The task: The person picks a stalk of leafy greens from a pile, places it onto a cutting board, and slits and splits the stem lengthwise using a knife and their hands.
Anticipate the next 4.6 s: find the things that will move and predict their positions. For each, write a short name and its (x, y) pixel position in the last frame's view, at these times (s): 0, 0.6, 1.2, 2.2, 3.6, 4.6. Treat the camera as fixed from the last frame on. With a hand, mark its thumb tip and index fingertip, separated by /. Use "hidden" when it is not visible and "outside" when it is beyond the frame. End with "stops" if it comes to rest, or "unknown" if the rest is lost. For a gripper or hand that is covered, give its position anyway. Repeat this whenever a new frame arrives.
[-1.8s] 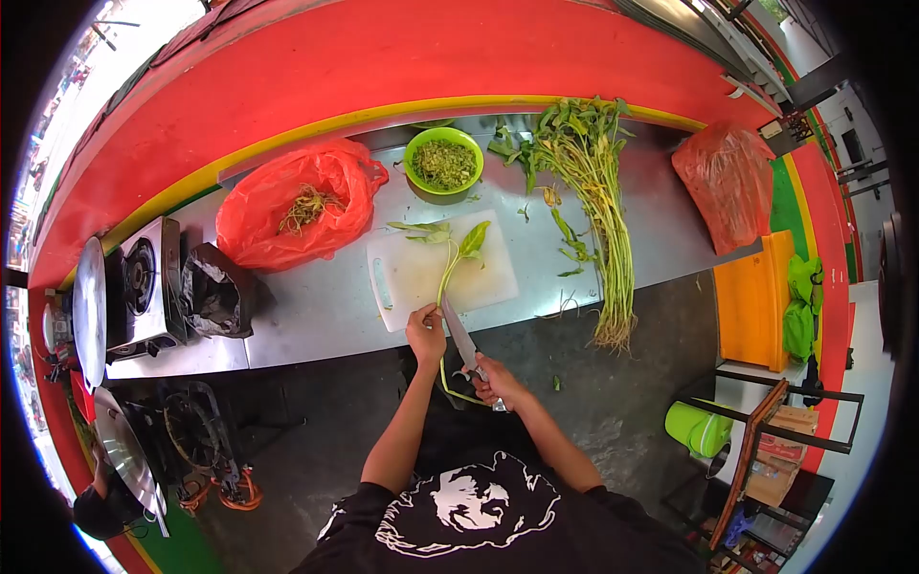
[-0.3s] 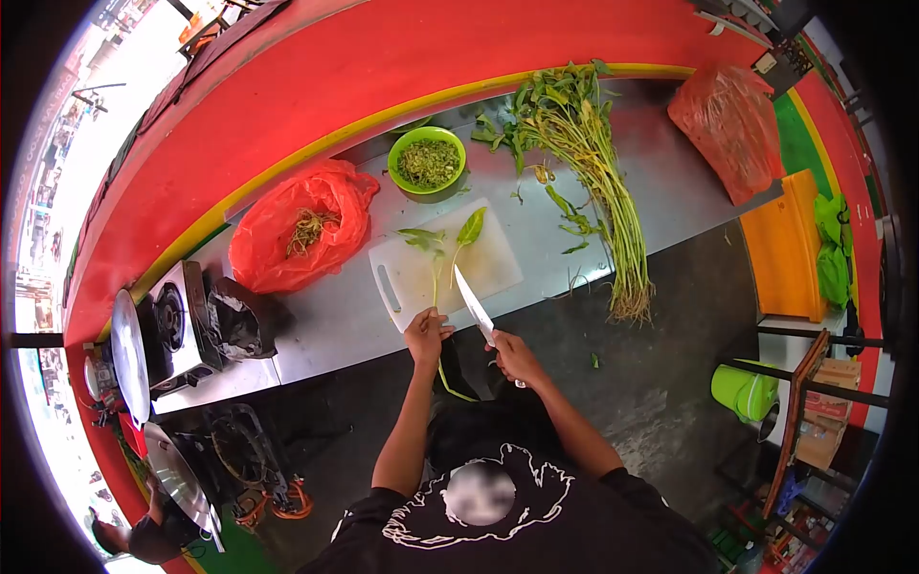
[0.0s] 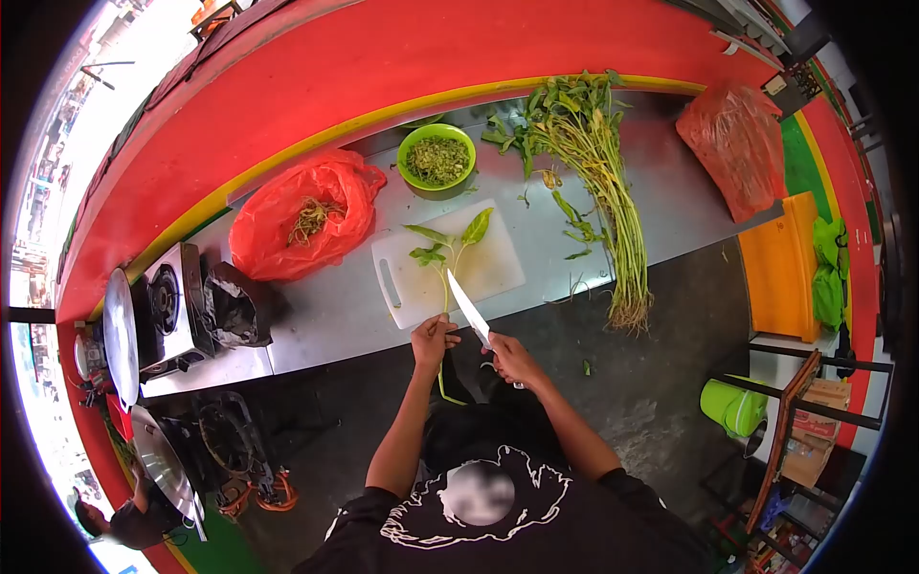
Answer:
kitchen knife: (475, 320) (473, 330) (474, 329) (477, 325) hidden (537, 330)
long water spinach stalk: (442, 324) (445, 326) (448, 325) (440, 334) (414, 329) (450, 311)
leafy sprig: (471, 235) (471, 237) (471, 235) (467, 237) (413, 253) hidden
left hand: (445, 312)/(449, 313) (445, 314)/(449, 316) (448, 313)/(453, 316) (438, 325)/(442, 329) (411, 320)/(414, 320) (387, 234)/(395, 224)
right hand: (493, 332)/(487, 350) (486, 338)/(481, 356) (487, 334)/(489, 349) (490, 336)/(502, 340) (446, 304)/(449, 296) (537, 368)/(537, 366)

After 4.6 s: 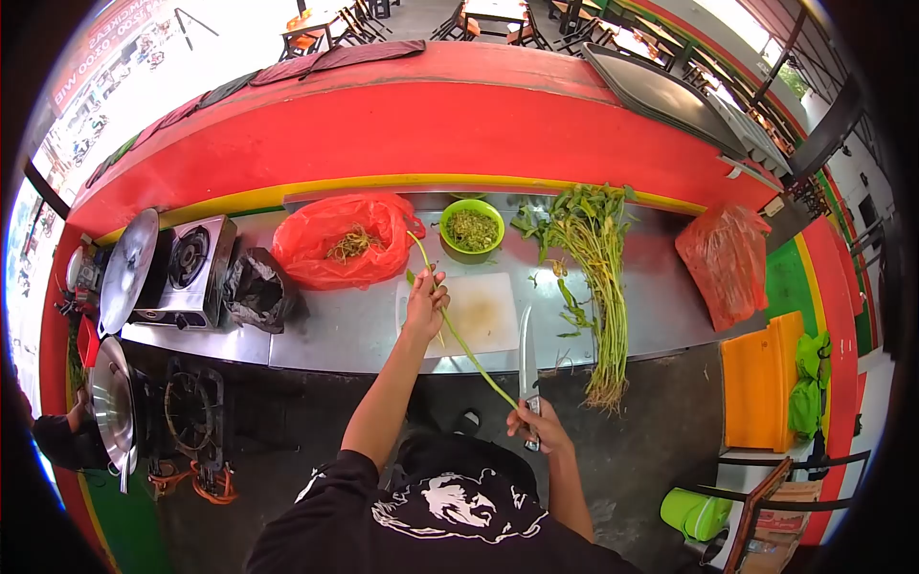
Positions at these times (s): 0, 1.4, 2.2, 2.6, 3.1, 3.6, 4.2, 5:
kitchen knife: (527, 373) (522, 356) (504, 398) (496, 405) (491, 401) (500, 395) (504, 395) (511, 401)
long water spinach stalk: (459, 342) (492, 332) (489, 378) (486, 394) (486, 402) (490, 400) (494, 401) (504, 405)
left hand: (425, 268)/(433, 263) (486, 337)/(498, 328) (485, 372)/(493, 377) (482, 393)/(484, 396) (483, 398)/(480, 391) (488, 404)/(494, 389) (491, 405)/(491, 395) (499, 406)/(499, 399)
right hand: (522, 403)/(520, 405) (527, 395)/(508, 403) (518, 443)/(498, 438) (508, 454)/(496, 447) (505, 453)/(493, 444) (509, 448)/(499, 439) (510, 444)/(499, 436) (522, 449)/(508, 445)

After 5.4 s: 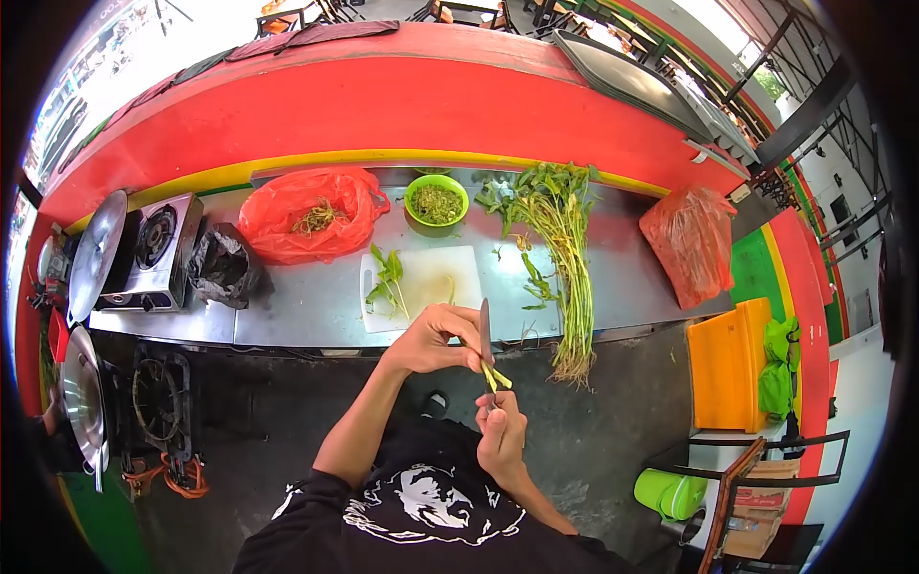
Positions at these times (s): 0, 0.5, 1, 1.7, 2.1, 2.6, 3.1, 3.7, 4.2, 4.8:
kitchen knife: (488, 359) (458, 325) (432, 305) (455, 286) (458, 289) (453, 294) (449, 292) (450, 292) (453, 296) (472, 296)
long water spinach stalk: (484, 364) (450, 320) (418, 288) (445, 275) (451, 286) (443, 282) (433, 284) (438, 285) (442, 291) (455, 288)
left hand: (481, 367)/(479, 357) (450, 321)/(459, 315) (415, 286)/(419, 286) (442, 276)/(447, 270) (449, 285)/(455, 282) (445, 279)/(447, 275) (431, 281)/(439, 278) (434, 282)/(438, 275) (439, 288)/(441, 281) (449, 288)/(455, 279)
right hand: (496, 403)/(482, 400) (469, 369)/(460, 369) (437, 338)/(435, 343) (460, 322)/(454, 327) (465, 325)/(459, 331) (457, 329)/(454, 333) (443, 324)/(441, 328) (448, 321)/(446, 326) (450, 328)/(447, 330) (465, 325)/(457, 326)

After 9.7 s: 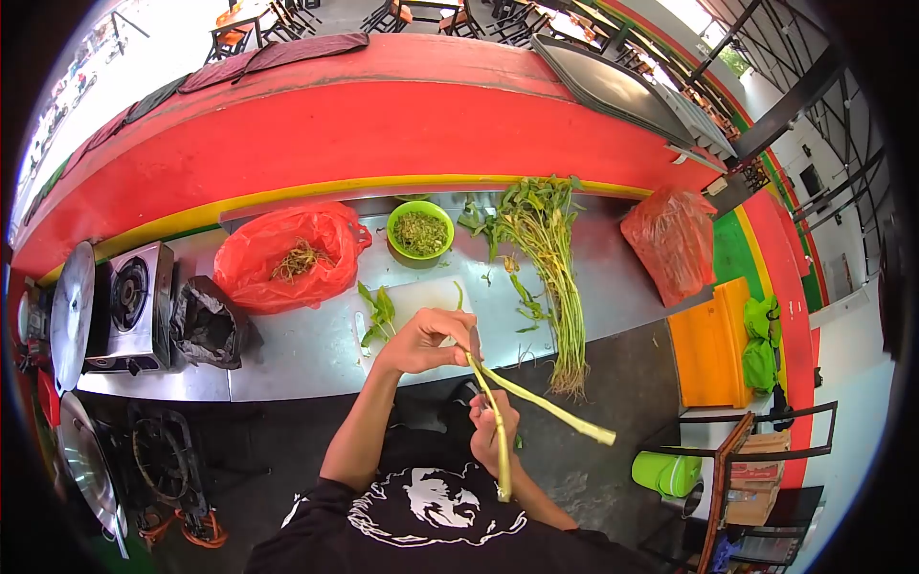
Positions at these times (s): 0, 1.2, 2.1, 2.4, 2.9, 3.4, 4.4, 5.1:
long water spinach stalk: (478, 372) (486, 389) (486, 382) (483, 380) (484, 373) (483, 373) (484, 390) (485, 393)
left hand: (470, 363)/(471, 356) (475, 389)/(482, 379) (478, 381)/(488, 366) (476, 377)/(480, 365) (474, 368)/(475, 357) (472, 371)/(478, 359) (475, 379)/(481, 367) (477, 386)/(480, 374)

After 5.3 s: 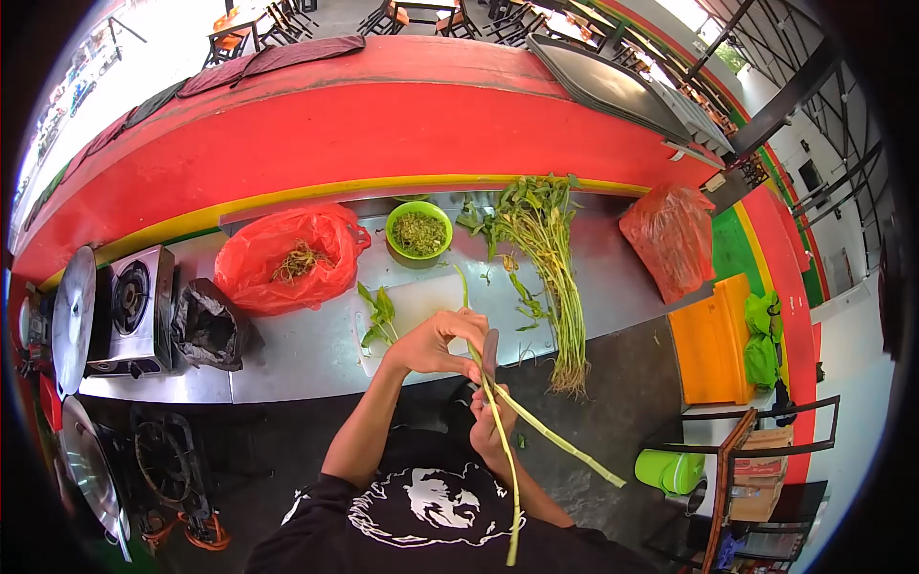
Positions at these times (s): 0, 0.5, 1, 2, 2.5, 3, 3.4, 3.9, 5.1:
kitchen knife: (490, 367) (487, 364) (488, 363) (485, 364) (482, 368) (490, 370) (486, 369) (482, 370) (467, 351)
long water spinach stalk: (487, 386) (489, 388) (488, 378) (489, 383) (488, 387) (496, 390) (494, 394) (494, 396) (477, 367)
left hand: (479, 379)/(487, 362) (479, 378)/(482, 365) (475, 367)/(478, 352) (477, 379)/(484, 365) (478, 381)/(474, 363) (487, 392)/(492, 367) (478, 377)/(483, 365) (478, 378)/(484, 363) (458, 370)/(458, 363)
right hand: (491, 401)/(475, 390) (492, 395)/(475, 389) (493, 395)/(477, 385) (490, 391)/(470, 374) (488, 402)/(476, 384) (488, 393)/(474, 386) (491, 396)/(479, 390) (489, 396)/(477, 388) (481, 380)/(454, 397)

